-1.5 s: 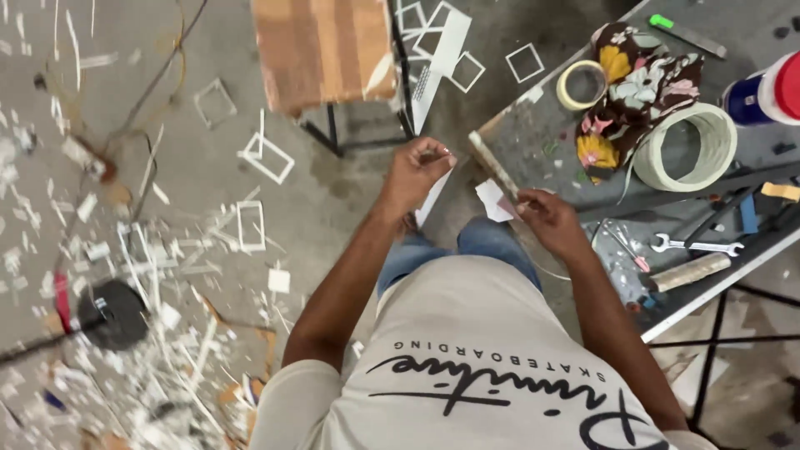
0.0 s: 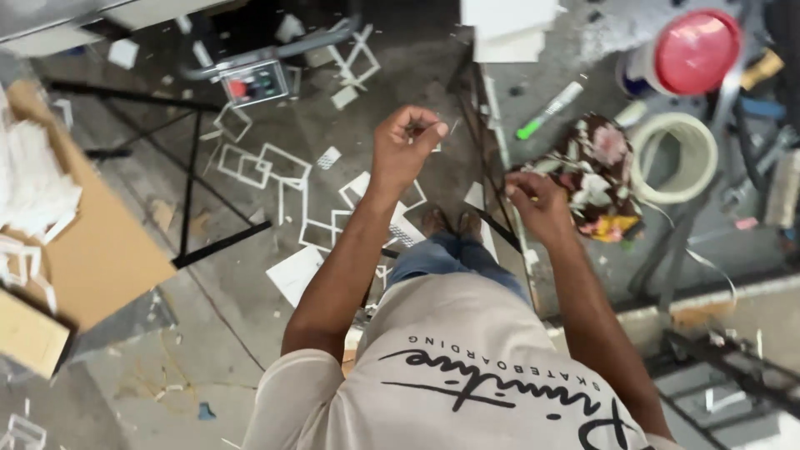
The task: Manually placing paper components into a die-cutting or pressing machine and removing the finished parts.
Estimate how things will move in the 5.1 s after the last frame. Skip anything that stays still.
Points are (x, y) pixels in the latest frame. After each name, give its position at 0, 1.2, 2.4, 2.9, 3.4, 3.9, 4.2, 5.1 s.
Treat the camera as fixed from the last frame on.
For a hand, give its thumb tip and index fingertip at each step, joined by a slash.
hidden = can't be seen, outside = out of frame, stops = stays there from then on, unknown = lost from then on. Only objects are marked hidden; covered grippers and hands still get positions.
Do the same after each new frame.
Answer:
white dotted paper card: (510, 18) (510, 18) outside outside outside outside outside outside
small piece of tape: (441, 127) outside (295, 8) outside outside outside outside outside
left hand: (443, 128)/(437, 125) outside (298, 25)/(294, 10) outside outside outside outside outside
right hand: (510, 192)/(509, 182) (426, 103)/(436, 101) (476, 5)/outside outside outside outside outside outside

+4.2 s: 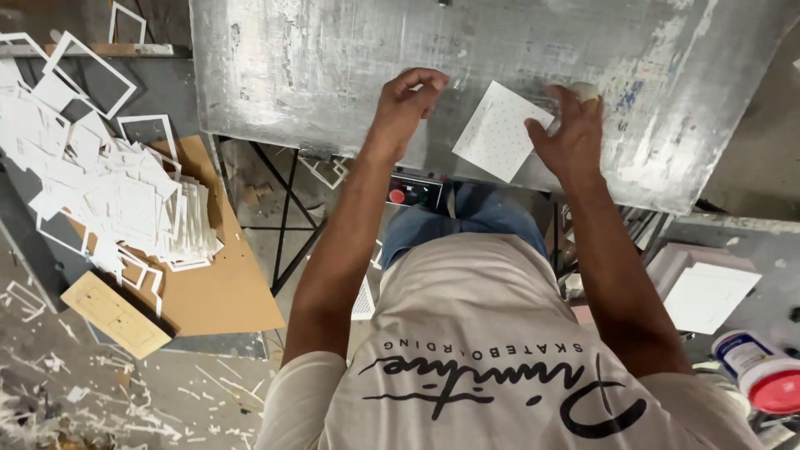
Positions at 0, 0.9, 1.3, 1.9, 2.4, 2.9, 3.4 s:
white dotted paper card: (502, 131) (505, 114) stops
small piece of tape: (446, 84) (457, 9) (467, 8) (467, 5) outside outside hidden
left hand: (441, 84)/(446, 81) (450, 20)/(455, 9) (453, 17)/(459, 9) (457, 26)/outside (444, 10)/outside (451, 18)/outside (449, 17)/outside
right hand: (527, 127)/(554, 89) (485, 17)/(486, 17) (476, 17)/(477, 6) (474, 0)/(476, 6) outside outside/(479, 2) outside/(482, 7)

